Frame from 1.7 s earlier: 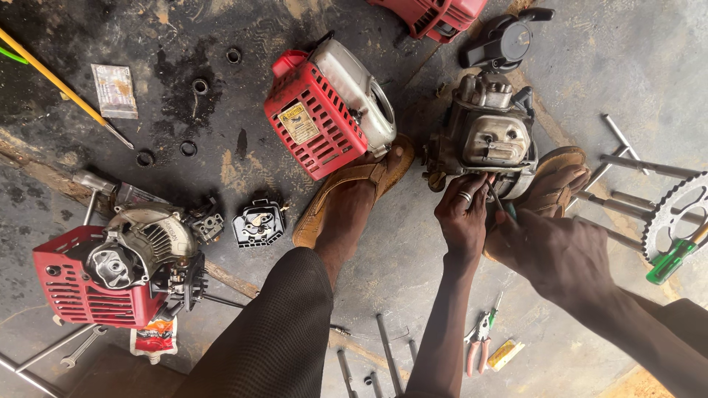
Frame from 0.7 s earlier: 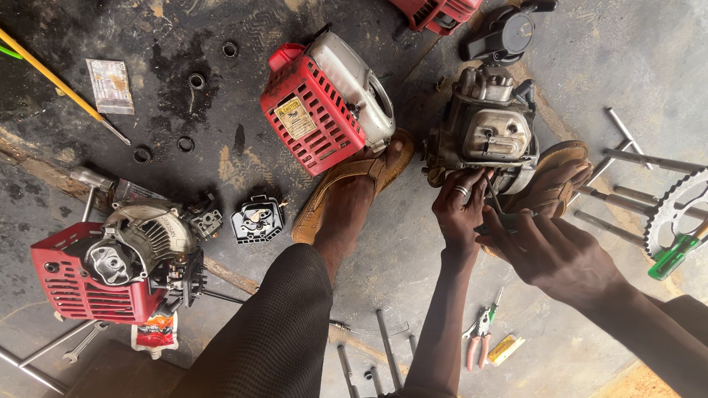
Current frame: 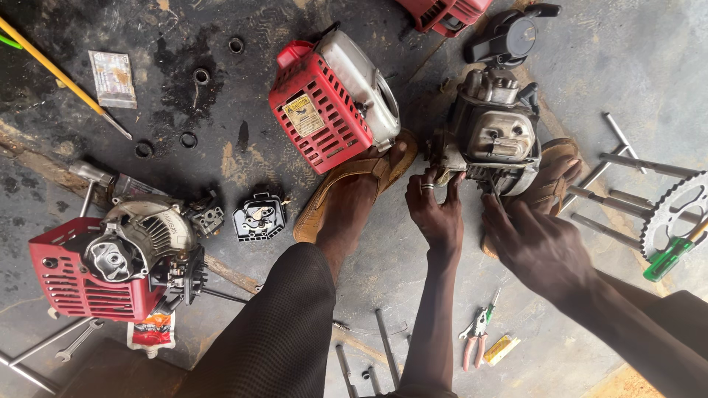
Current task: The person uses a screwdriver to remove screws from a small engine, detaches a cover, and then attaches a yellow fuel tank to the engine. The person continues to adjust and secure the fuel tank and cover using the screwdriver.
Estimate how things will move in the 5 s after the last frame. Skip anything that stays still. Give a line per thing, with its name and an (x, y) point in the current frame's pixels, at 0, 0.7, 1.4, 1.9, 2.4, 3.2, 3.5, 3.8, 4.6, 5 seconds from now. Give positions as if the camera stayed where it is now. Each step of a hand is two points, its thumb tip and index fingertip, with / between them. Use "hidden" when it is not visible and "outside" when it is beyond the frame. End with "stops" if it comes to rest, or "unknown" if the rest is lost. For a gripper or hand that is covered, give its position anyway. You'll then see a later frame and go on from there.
teal-handled screwdriver: (497, 198) (491, 203) (493, 217) (496, 203) hidden hidden hidden hidden hidden hidden
left hand: (462, 175)/(439, 169) (459, 177)/(439, 171) (462, 175)/(439, 167) (463, 173)/(436, 167) (462, 168)/(438, 163) (464, 163)/(432, 156) (467, 165)/(433, 154) (469, 163)/(433, 150) (464, 163)/(431, 152) (464, 161)/(431, 156)
right hand: (498, 226)/(486, 196) (475, 200)/(478, 214) (493, 185)/(486, 186) (477, 207)/(492, 174) (510, 232)/(503, 219) (491, 204)/(495, 212) (501, 206)/(497, 214) (503, 201)/(501, 209) (501, 196)/(500, 210) (493, 231)/(497, 191)

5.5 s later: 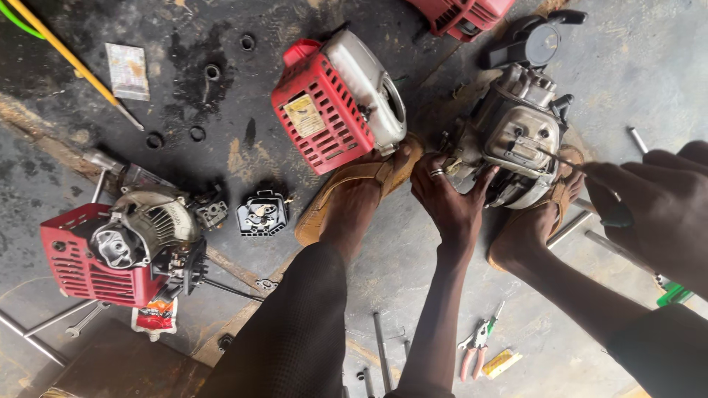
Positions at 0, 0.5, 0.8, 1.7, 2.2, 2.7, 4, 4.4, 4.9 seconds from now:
teal-handled screwdriver: (586, 175) (613, 171) (606, 165) (604, 164) (599, 163) (569, 210) (553, 193) (563, 208) (585, 114)
left hand: (499, 167)/(447, 156) (501, 167)/(445, 154) (500, 169)/(445, 156) (498, 170)/(445, 155) (497, 169)/(445, 157) (492, 173)/(435, 158) (480, 168)/(442, 153) (479, 166)/(439, 151) (475, 165)/(437, 159)
right hand: (599, 191)/(588, 173) (611, 176)/(604, 159) (616, 191)/(601, 160) (632, 212)/(602, 162) (627, 212)/(597, 163) (582, 196)/(585, 173) (516, 208)/(483, 189) (516, 228)/(491, 226) (547, 134)/(528, 131)

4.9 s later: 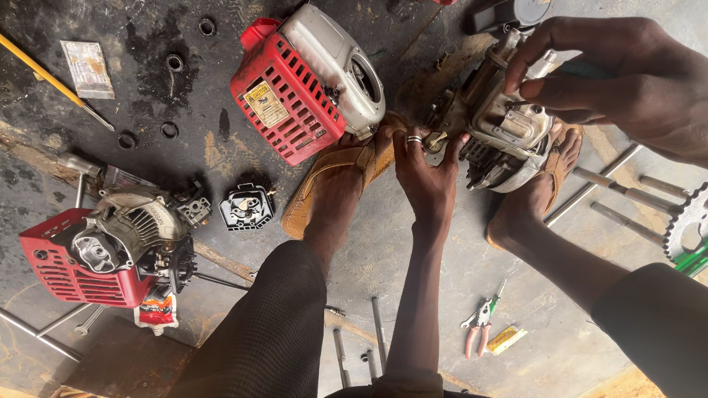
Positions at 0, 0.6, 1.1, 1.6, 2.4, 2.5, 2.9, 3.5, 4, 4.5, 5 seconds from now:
teal-handled screwdriver: (575, 71) (509, 162) (500, 166) (503, 166) hidden hidden hidden (634, 92) stops
small grey metal engine: (503, 115) (502, 91) (503, 92) (509, 91) (504, 105) (504, 105) (502, 102) (494, 111) (556, 91) (562, 82) (558, 81)
left hand: (467, 135)/(429, 132) (465, 134)/(429, 134) (469, 136)/(435, 130) (473, 139)/(438, 137) (409, 137)/(412, 139) (420, 135)/(422, 136) (410, 134)/(434, 137) (411, 142)/(424, 141) (490, 143)/(462, 128) (499, 131)/(491, 121) (448, 120)/(442, 115)
right hand: (534, 97)/(514, 95) (490, 170)/(485, 172) (468, 182)/(453, 190) (466, 183)/(448, 180) (535, 151)/(511, 106) (540, 103)/(566, 57) (556, 124)/(560, 112) (583, 70)/(553, 65) (653, 71)/(596, 63) (671, 42)/(606, 33) (654, 45)/(605, 43)

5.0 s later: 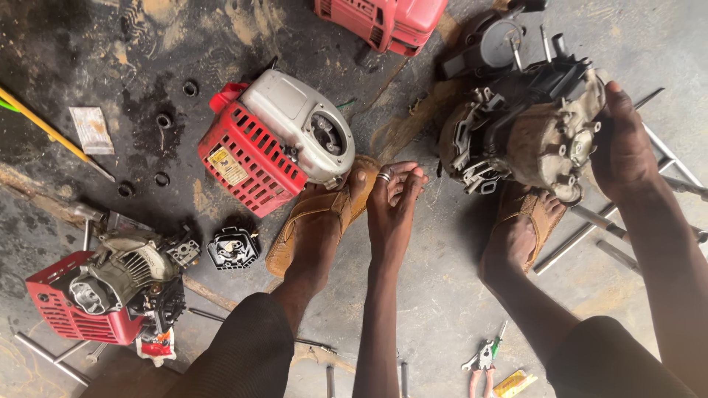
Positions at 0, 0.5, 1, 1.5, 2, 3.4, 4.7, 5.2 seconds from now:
small grey metal engine: (529, 127) (527, 124) (526, 117) (527, 115) (524, 113) (546, 109) (546, 109) (466, 190)
yellow fuel tank: hidden hidden hidden outside outside (500, 232) (518, 157) (509, 175)
left hand: (417, 175)/(416, 167) (454, 186)/(443, 181) (454, 181)/(439, 177) (473, 182)/(438, 167) (477, 178)/(429, 143) (449, 266)/(430, 156) (546, 202)/(459, 141) (530, 218)/(465, 154)
right hand: (613, 94)/(574, 86) (567, 95)/(571, 65) (545, 84)/(559, 35) outside outside (566, 263)/(568, 216) (598, 176)/(549, 161) (579, 178)/(540, 155)

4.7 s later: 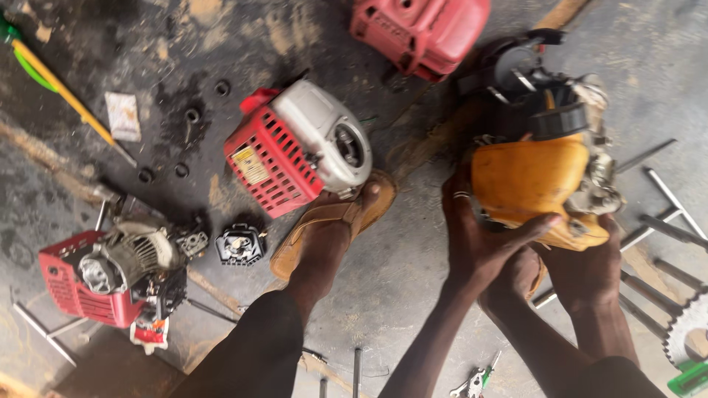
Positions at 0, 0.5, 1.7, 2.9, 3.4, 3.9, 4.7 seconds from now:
small grey metal engine: (564, 127) (478, 208) (482, 191) (486, 182) (501, 156) (586, 185) (567, 179)
yellow fuel tank: (533, 182) (523, 199) (517, 228) (510, 224) (550, 197) (517, 203) (481, 221)
left hand: (557, 228)/(479, 160) (538, 243)/(482, 173) (498, 248)/(488, 189) (540, 235)/(502, 186) (604, 226)/(510, 163) (546, 240)/(473, 161) (503, 243)/(456, 174)
right hand: (606, 213)/(559, 194) (589, 211)/(552, 186) (584, 221)/(539, 206) (554, 236)/(524, 200) (616, 232)/(568, 201) (613, 226)/(566, 210) (600, 250)/(562, 213)

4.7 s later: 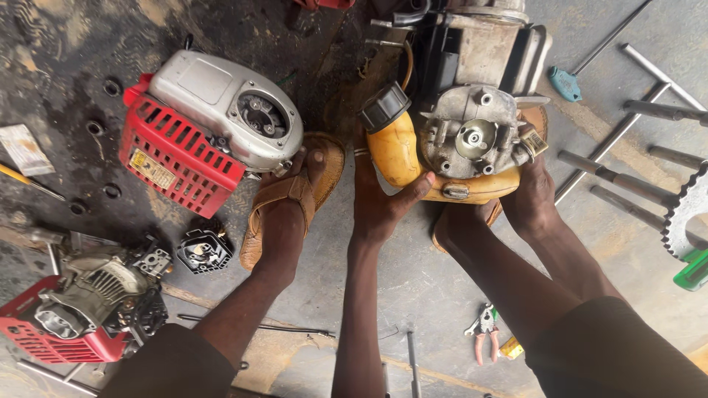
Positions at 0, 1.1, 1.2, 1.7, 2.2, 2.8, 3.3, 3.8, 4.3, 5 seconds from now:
small grey metal engine: (478, 94) (481, 84) (483, 82) (482, 77) (479, 73) (481, 46) (483, 41) (478, 34) (470, 35) (471, 30)
black recoil starter cover: hidden outside outside outside outside (514, 114) (498, 131) (499, 129) (495, 131) (487, 132)
left hand: (429, 182)/(370, 120) (435, 177)/(381, 107) (438, 175)/(376, 107) (441, 178)/(377, 109) (436, 182)/(371, 110) (443, 183)/(374, 109) (445, 185)/(377, 109) (442, 187)/(374, 112) stops
right hand: (538, 160)/(505, 126) outside outside outside outside (541, 147)/(496, 73) (528, 163)/(473, 94) (539, 158)/(485, 87) (507, 196)/(509, 80) (486, 206)/(460, 114)

